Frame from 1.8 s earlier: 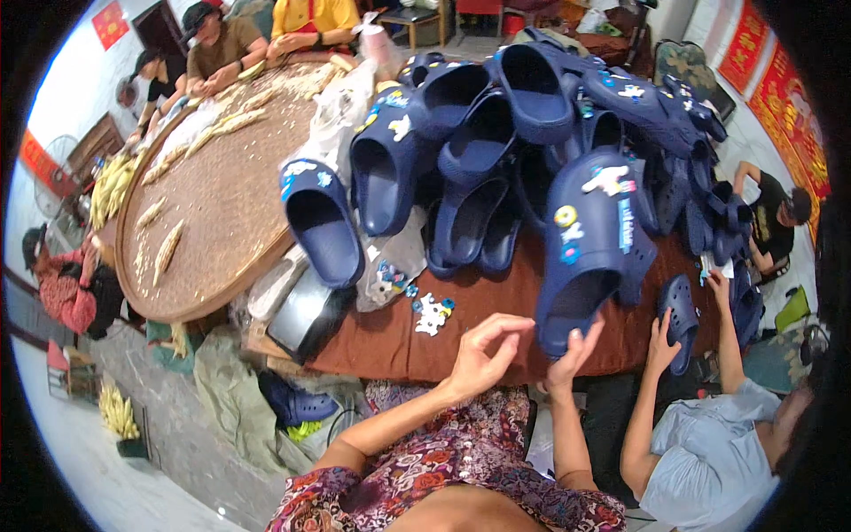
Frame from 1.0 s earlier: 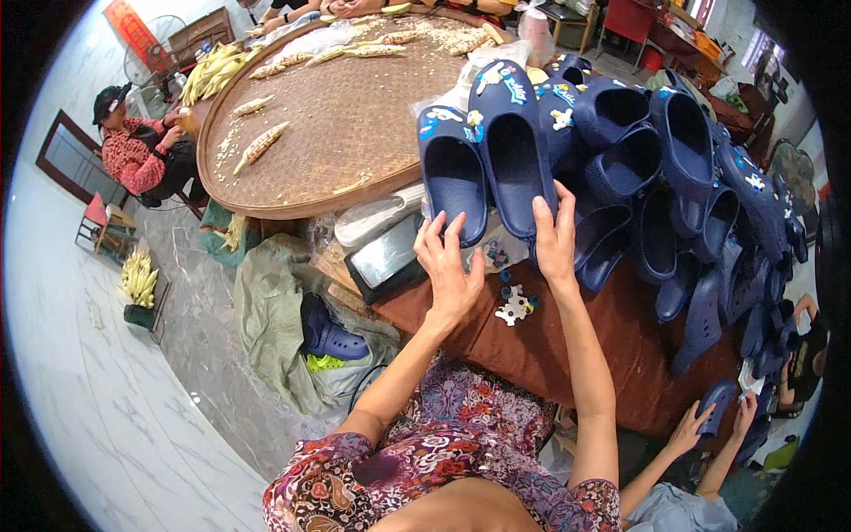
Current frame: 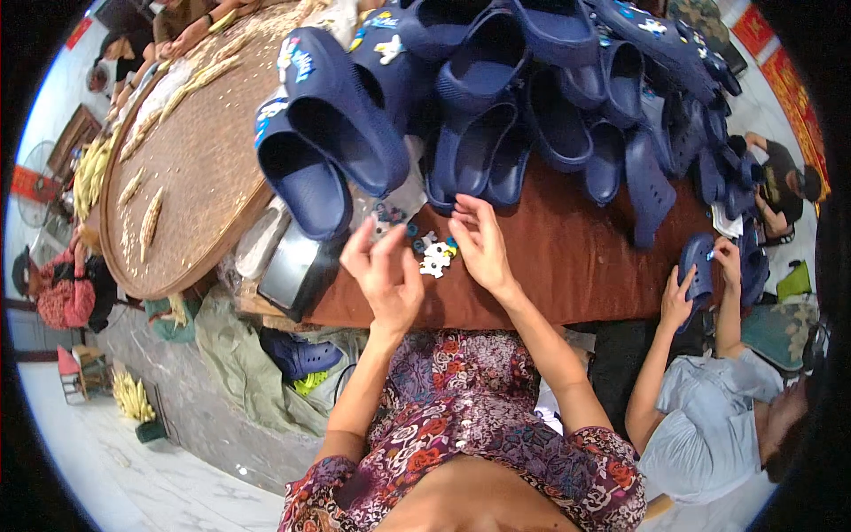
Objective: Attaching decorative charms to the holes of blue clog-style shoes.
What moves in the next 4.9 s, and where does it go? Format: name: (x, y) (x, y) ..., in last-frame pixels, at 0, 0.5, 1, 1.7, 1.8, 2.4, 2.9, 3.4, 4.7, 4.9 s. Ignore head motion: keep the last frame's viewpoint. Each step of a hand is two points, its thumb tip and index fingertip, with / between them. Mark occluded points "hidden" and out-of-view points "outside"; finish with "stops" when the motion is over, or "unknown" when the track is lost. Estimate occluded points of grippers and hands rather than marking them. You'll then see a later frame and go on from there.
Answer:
navy clog with holes: (648, 186) (648, 186) (648, 186) (647, 179) (641, 179) (581, 231) (525, 267) (523, 269) (506, 270) (506, 271)
blue flower charm: (451, 243) (451, 243) (451, 243) (451, 243) (451, 243) (451, 243) (452, 240) (482, 247) (535, 256) (533, 256)
left hand: (402, 250)/(394, 227) (450, 212)/(435, 192) (449, 226)/(434, 200) (411, 276)/(417, 261) (407, 278)/(412, 263) (435, 266)/(426, 243) (451, 245)/(445, 233) (478, 257)/(475, 242) (522, 278)/(530, 275) (514, 272)/(522, 286)
right hand: (452, 222)/(460, 197) (551, 177)/(574, 164) (576, 209)/(599, 200) (635, 213)/(658, 222) (635, 209)/(653, 216) (583, 266)/(589, 272) (517, 295)/(531, 277) (527, 290)/(533, 282) (539, 265)/(540, 260) (538, 263)/(541, 260)

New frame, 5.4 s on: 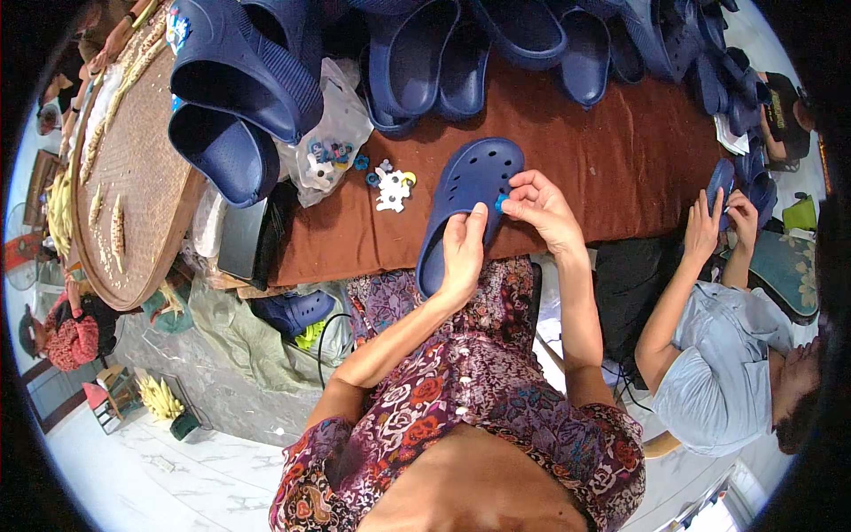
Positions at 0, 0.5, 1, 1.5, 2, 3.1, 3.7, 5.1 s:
small white charm: (386, 165) (386, 165) (386, 165) (386, 165) hidden (503, 170) (498, 176) (494, 186)
left hand: (477, 205)/(483, 226) (474, 221)/(483, 216) (477, 211)/(487, 207) (445, 230)/(444, 212) (387, 171)/(378, 161) (494, 178)/(487, 162) (496, 213)/(495, 200) (487, 206)/(494, 197)
right hand: (504, 204)/(511, 184) (497, 215)/(503, 170) (499, 203)/(499, 171) (511, 191)/(513, 171) (512, 196)/(509, 182) (508, 172)/(502, 167) (506, 174)/(500, 169) (501, 184)/(512, 160)

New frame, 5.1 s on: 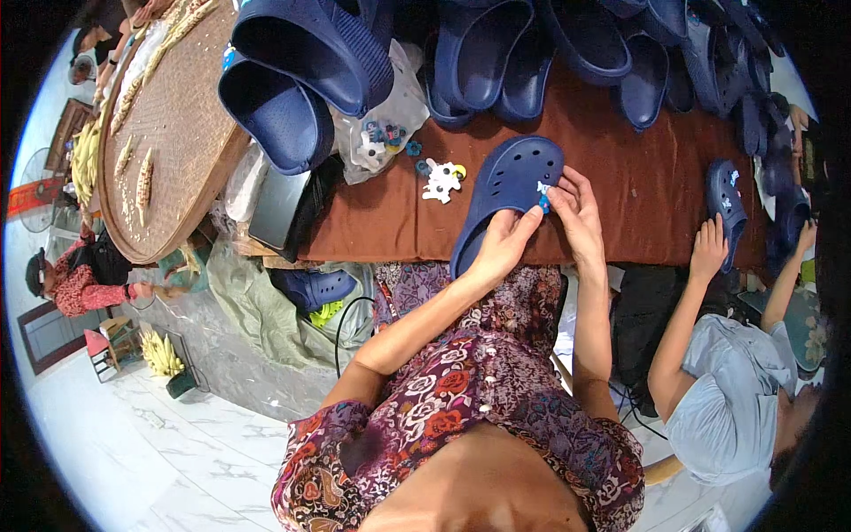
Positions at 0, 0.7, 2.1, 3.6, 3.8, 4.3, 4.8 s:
navy clog with holes: (505, 202) (507, 214) (509, 214) (506, 200) (503, 213) (491, 220) (489, 220)
blue flower charm: (412, 148) (412, 148) (538, 174) (545, 174) (536, 182) stops
small pink and blue charm: (423, 168) (423, 168) (423, 168) (423, 168) (441, 163) (485, 154) (538, 145)
left hand: (535, 208)/(541, 200) (406, 154)/(410, 136) (521, 157)/(527, 141) (532, 237)/(529, 215) (445, 196)/(443, 178) (417, 170)/(414, 160) (524, 155)/(528, 147)
right hand: (548, 189)/(560, 168) (562, 198)/(562, 186) (541, 176)/(544, 166) (545, 171)/(548, 137) (545, 175)/(550, 140) (548, 175)/(549, 157) (542, 147)/(535, 144)

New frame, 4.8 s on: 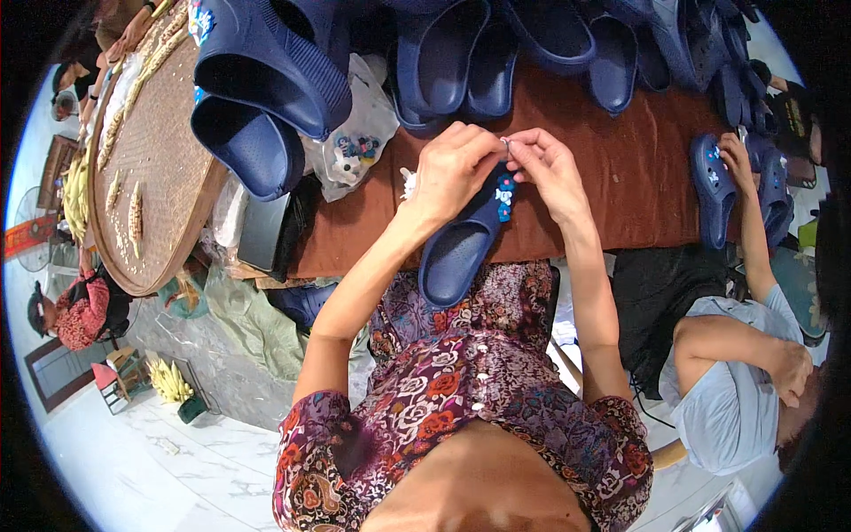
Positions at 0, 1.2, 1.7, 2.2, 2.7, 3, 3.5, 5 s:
small pink and blue charm: (505, 144) (512, 165) (510, 166) hidden hidden hidden hidden (507, 166)
white bunny charm: (410, 184) (410, 184) (410, 184) (416, 183) (421, 182) (413, 181) (454, 183) (457, 189)
left hand: (493, 156)/(496, 147) (483, 174)/(488, 164) (482, 174)/(487, 165) (433, 169)/(439, 155) (426, 190)/(416, 165) (420, 184)/(411, 170) (451, 190)/(452, 178) (441, 206)/(454, 192)
right hand: (511, 145)/(505, 142) (510, 163)/(511, 138) (509, 168)/(498, 143) (512, 166)/(508, 142) (513, 165)/(513, 141) (514, 165)/(515, 141) (491, 173)/(483, 157) (480, 222)/(476, 187)

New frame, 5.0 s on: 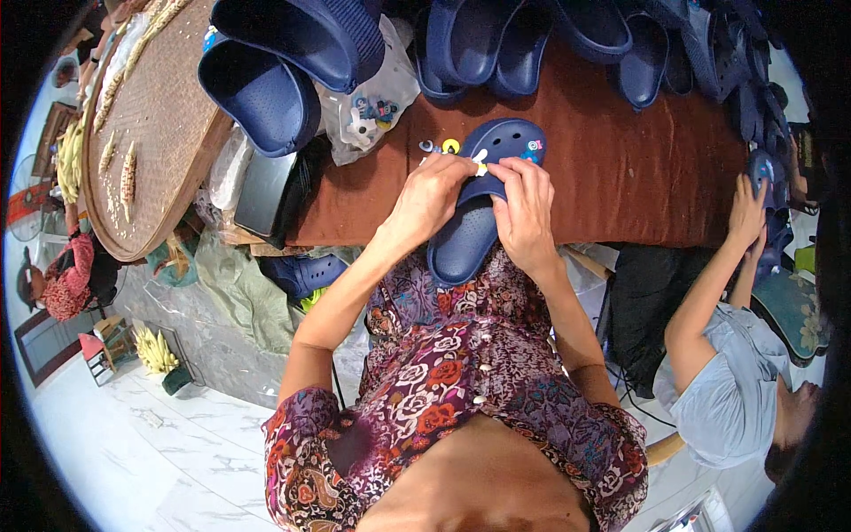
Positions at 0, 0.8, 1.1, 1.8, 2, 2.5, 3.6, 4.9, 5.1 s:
yellow ring charm: (451, 146) (451, 146) (451, 146) (451, 146) (451, 146) (454, 147) (521, 138) (513, 143) (517, 145)
left hand: (455, 182)/(471, 168) (462, 189)/(466, 166) (463, 192)/(468, 170) (464, 210)/(462, 173) (464, 200)/(460, 167) (450, 154)/(447, 140) (509, 147)/(514, 136) (496, 141)/(494, 125) (490, 208)/(487, 203)
right hand: (495, 202)/(495, 165) (490, 198)/(491, 163) (492, 199)/(492, 164) (498, 201)/(499, 167) (499, 201)/(500, 167) (502, 203)/(507, 173) (531, 139)/(528, 127) (514, 138)/(509, 122) (519, 143)/(512, 125)

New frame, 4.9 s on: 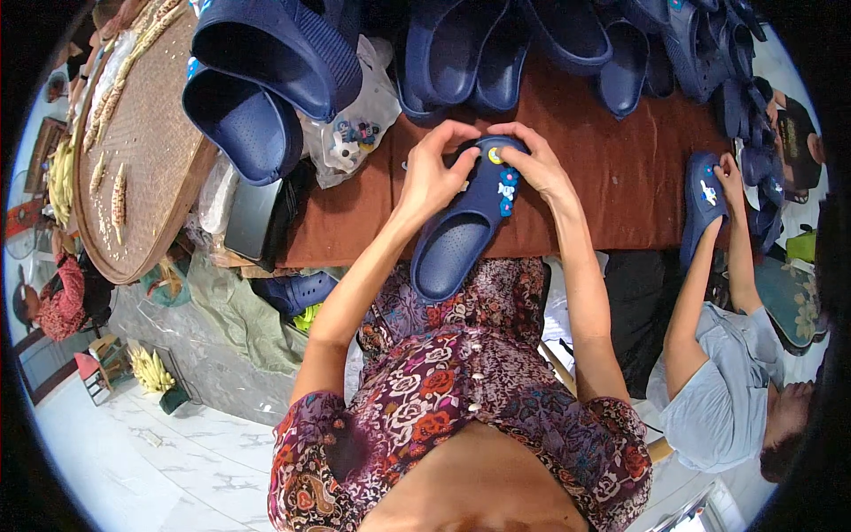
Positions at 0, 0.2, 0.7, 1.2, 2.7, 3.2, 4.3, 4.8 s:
navy clog with holes: (465, 215) (475, 208) (464, 216) (464, 226) (440, 233) (459, 214) (464, 217) (463, 219)
yellow ring charm: (496, 156) (500, 158) (502, 176) (508, 191) (501, 188) (512, 162) stops
small dark blue ring charm: (410, 164) (410, 164) (410, 164) (410, 164) (410, 164) (410, 164) hidden (471, 153)
left hand: (479, 156)/(477, 140) (474, 223)/(472, 219) (482, 208)/(490, 184) (481, 241)/(491, 223) (477, 244)/(483, 231) (494, 190)/(498, 180) (416, 178)/(412, 166) (471, 157)/(472, 143)
right hand: (498, 151)/(492, 135) (502, 156)/(495, 138) (503, 179)/(504, 156) (507, 190)/(502, 158) (502, 197)/(502, 179) (512, 166)/(517, 153) (527, 168)/(529, 159) (523, 167)/(524, 156)

